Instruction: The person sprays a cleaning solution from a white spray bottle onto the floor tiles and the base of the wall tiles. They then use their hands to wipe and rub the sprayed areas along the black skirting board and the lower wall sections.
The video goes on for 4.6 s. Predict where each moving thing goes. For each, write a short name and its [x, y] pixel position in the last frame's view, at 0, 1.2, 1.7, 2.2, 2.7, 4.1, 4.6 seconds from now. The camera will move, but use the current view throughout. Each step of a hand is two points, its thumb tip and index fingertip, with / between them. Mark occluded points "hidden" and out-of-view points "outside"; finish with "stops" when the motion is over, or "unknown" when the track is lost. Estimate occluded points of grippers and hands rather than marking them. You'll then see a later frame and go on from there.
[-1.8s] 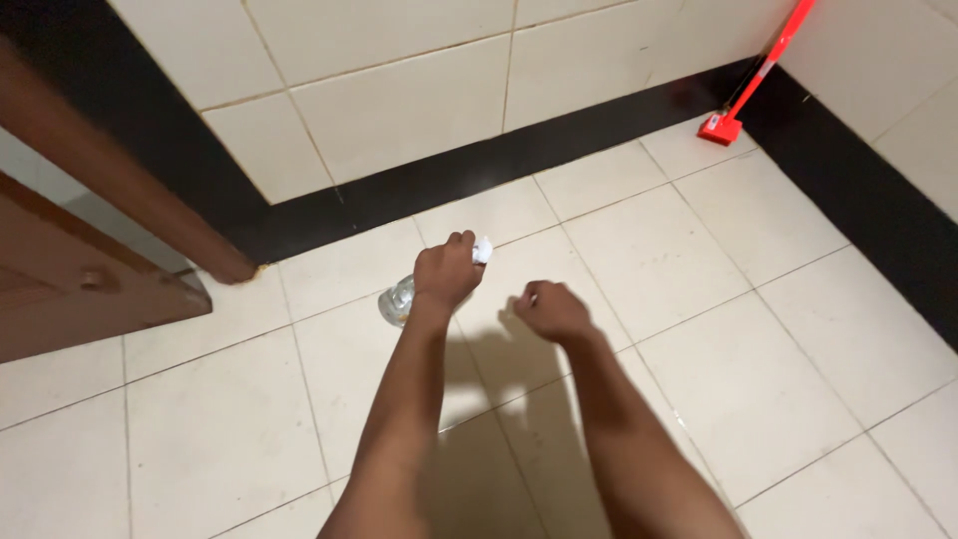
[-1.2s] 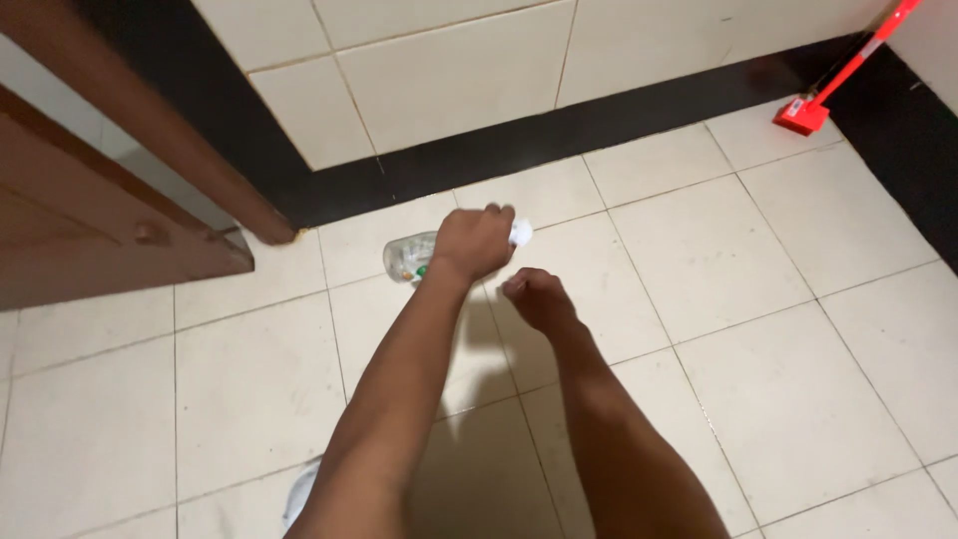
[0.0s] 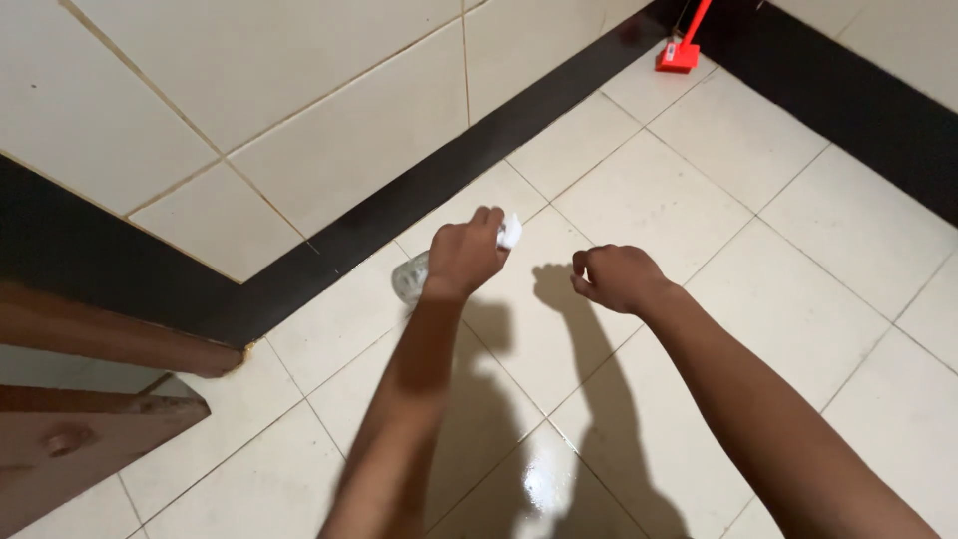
clear spray bottle with white trigger head: [449, 260] [459, 238] [515, 218] [557, 182] [575, 173] [588, 186] [582, 208]
left hand: [502, 239]/[492, 223] [478, 192]/[463, 182] [528, 209]/[496, 159] [473, 227]/[468, 193] [442, 221]/[449, 184] [458, 233]/[462, 197] [456, 233]/[462, 200]
right hand: [578, 275]/[583, 271] [479, 273]/[475, 200] [487, 224]/[508, 164] [542, 176]/[536, 120] [552, 159]/[547, 124] [568, 178]/[570, 166] [566, 204]/[559, 177]

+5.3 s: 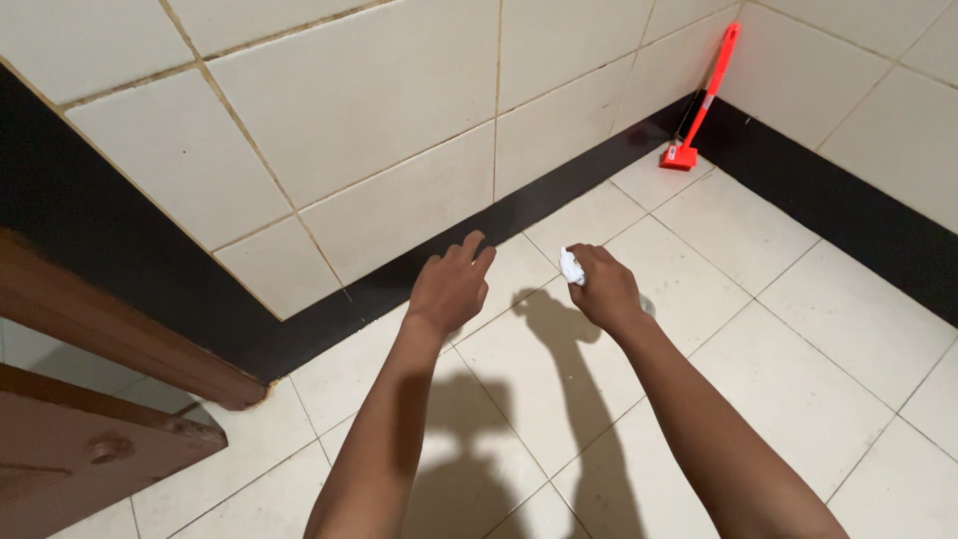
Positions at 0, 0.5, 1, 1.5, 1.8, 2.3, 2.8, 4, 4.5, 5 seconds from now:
clear spray bottle with white trigger head: [602, 286] [611, 294] [606, 286] [587, 244] [596, 227] [585, 232] [582, 232] [608, 297] [625, 320] [617, 307]
right hand: [577, 281]/[570, 261] [583, 282]/[580, 260] [591, 280]/[589, 263] [568, 235]/[570, 227] [576, 210]/[575, 206] [558, 207]/[558, 211] [566, 218]/[548, 198] [580, 284]/[575, 262] [591, 309]/[578, 288] [581, 302]/[566, 277]

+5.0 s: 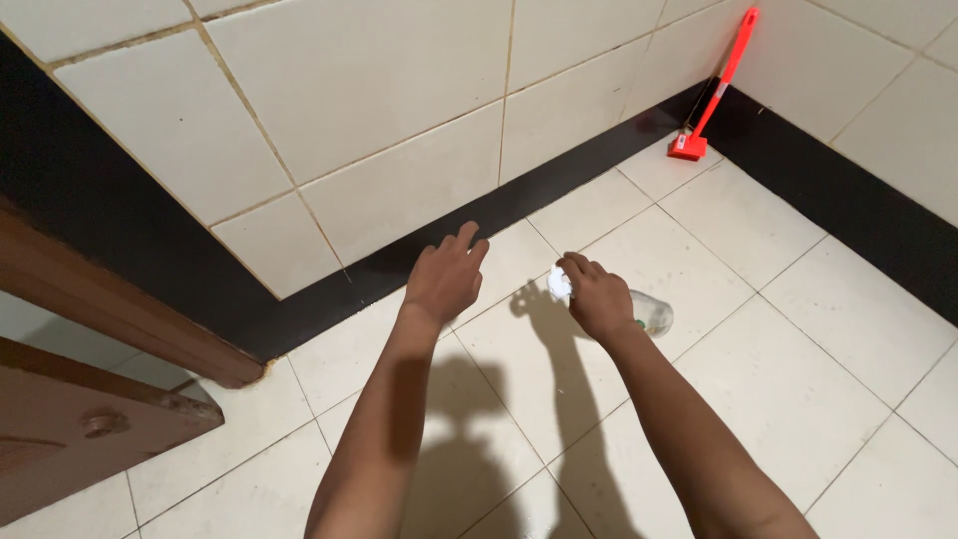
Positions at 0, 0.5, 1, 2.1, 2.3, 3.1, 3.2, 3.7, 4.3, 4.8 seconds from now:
clear spray bottle with white trigger head: [615, 301] [605, 302] [602, 305] [554, 272] [542, 245] [379, 188] [350, 188] [321, 227] [362, 207] [378, 209]
left hand: [471, 272]/[474, 250] [475, 276]/[478, 253] [477, 278]/[480, 256] [540, 296]/[526, 218] [550, 284]/[524, 199] [404, 205]/[350, 127] [367, 205]/[318, 122] [351, 170]/[324, 212] [403, 163]/[375, 189] [429, 177]/[400, 179]
right hand: [580, 294]/[565, 269] [569, 296]/[552, 270] [566, 299]/[547, 272] [547, 237]/[554, 213] [526, 225]/[530, 191] [439, 238]/[459, 148] [457, 221]/[486, 131] [508, 178]/[533, 113] [527, 164]/[551, 103] [511, 165]/[526, 114]

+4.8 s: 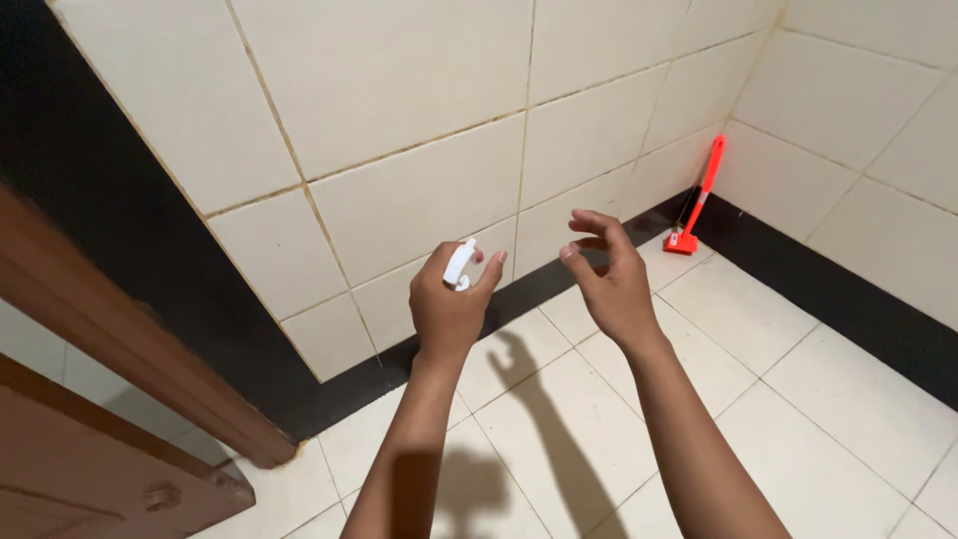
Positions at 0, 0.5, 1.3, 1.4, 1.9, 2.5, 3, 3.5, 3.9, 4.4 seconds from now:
clear spray bottle with white trigger head: [457, 280] [480, 272] [474, 276] [478, 281] [468, 284] [477, 285] [479, 287] [510, 298] [530, 288] [593, 298]
left hand: [500, 257]/[476, 258] [519, 244]/[501, 235] [515, 246]/[493, 262] [518, 251]/[497, 271] [502, 249]/[483, 272] [516, 255]/[499, 267] [519, 255]/[499, 264] [526, 249]/[520, 242] [548, 264]/[538, 240] [556, 293]/[546, 254]
right hand: [564, 252]/[576, 214] [576, 253]/[573, 243] [576, 254]/[573, 250] [574, 256]/[572, 252] [570, 259]/[570, 254] [567, 263]/[566, 259] [564, 267]/[564, 262] [495, 339]/[525, 235] [502, 317]/[551, 235] [579, 280]/[591, 239]

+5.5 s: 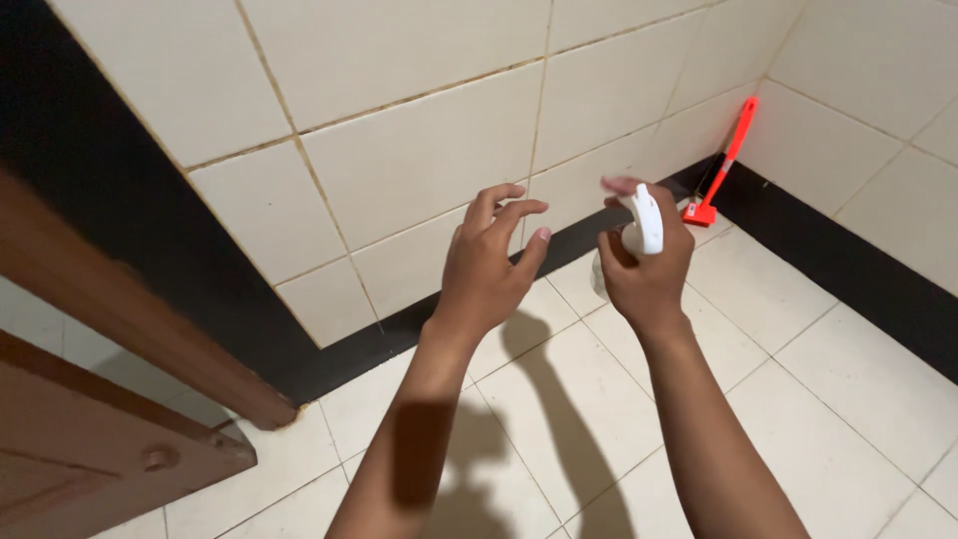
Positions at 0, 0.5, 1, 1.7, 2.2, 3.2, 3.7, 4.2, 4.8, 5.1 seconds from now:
clear spray bottle with white trigger head: [629, 244] [597, 259] [619, 248] [655, 240] [633, 246] [612, 259] [649, 279] [644, 296] [609, 362] [589, 381]
left hand: [544, 232]/[542, 210] [548, 236]/[546, 212] [546, 236]/[543, 215] [542, 239]/[542, 217] [538, 239]/[536, 218] [536, 245]/[534, 226] [538, 254]/[538, 236] [556, 267]/[555, 250] [588, 330]/[594, 294] [577, 364]/[581, 342]
right hand: [610, 226]/[620, 181] [576, 248]/[578, 227] [601, 231]/[604, 216] [641, 212]/[660, 168] [618, 235]/[623, 176] [589, 246]/[587, 227] [638, 246]/[641, 242] [634, 267]/[635, 259] [593, 336]/[592, 327] [582, 361]/[579, 338]

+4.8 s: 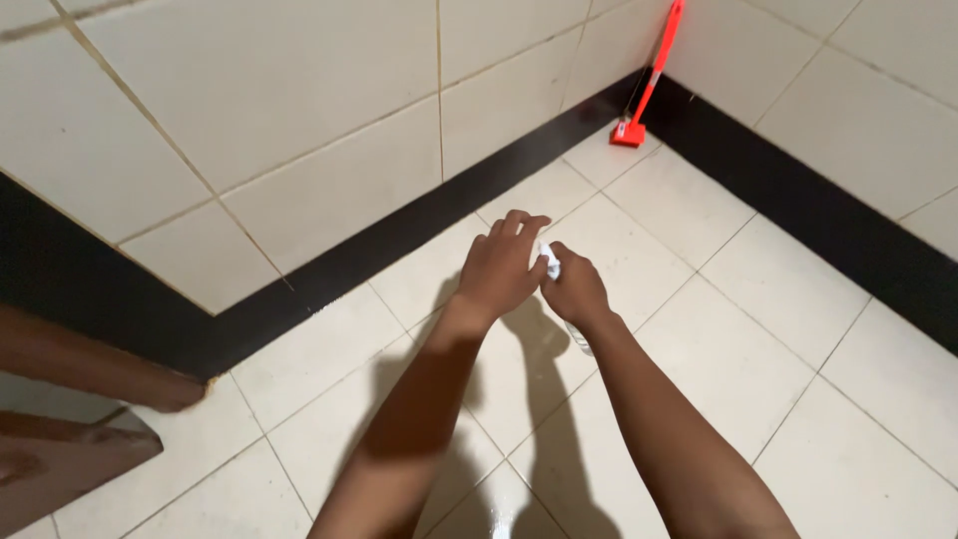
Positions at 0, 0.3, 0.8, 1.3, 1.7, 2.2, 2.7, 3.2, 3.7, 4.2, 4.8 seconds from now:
clear spray bottle with white trigger head: [564, 293] [547, 314] [533, 320] [516, 316] [526, 295] [528, 302] [523, 300] [566, 304] [568, 305] [577, 306] [578, 302]
left hand: [540, 262]/[544, 223] [532, 299]/[536, 276] [514, 303]/[513, 278] [481, 294]/[471, 273] [482, 287]/[468, 264] [477, 281]/[457, 285] [501, 276]/[484, 277] [475, 290]/[462, 291] stops
right hand: [547, 269]/[546, 260] [538, 296]/[533, 273] [519, 307]/[514, 277] [502, 324]/[506, 284] [512, 309]/[508, 284] [504, 317]/[499, 292] [507, 314]/[515, 257] [536, 307]/[530, 269] [537, 309]/[529, 284] [547, 301]/[542, 274] [550, 297]/[547, 270]

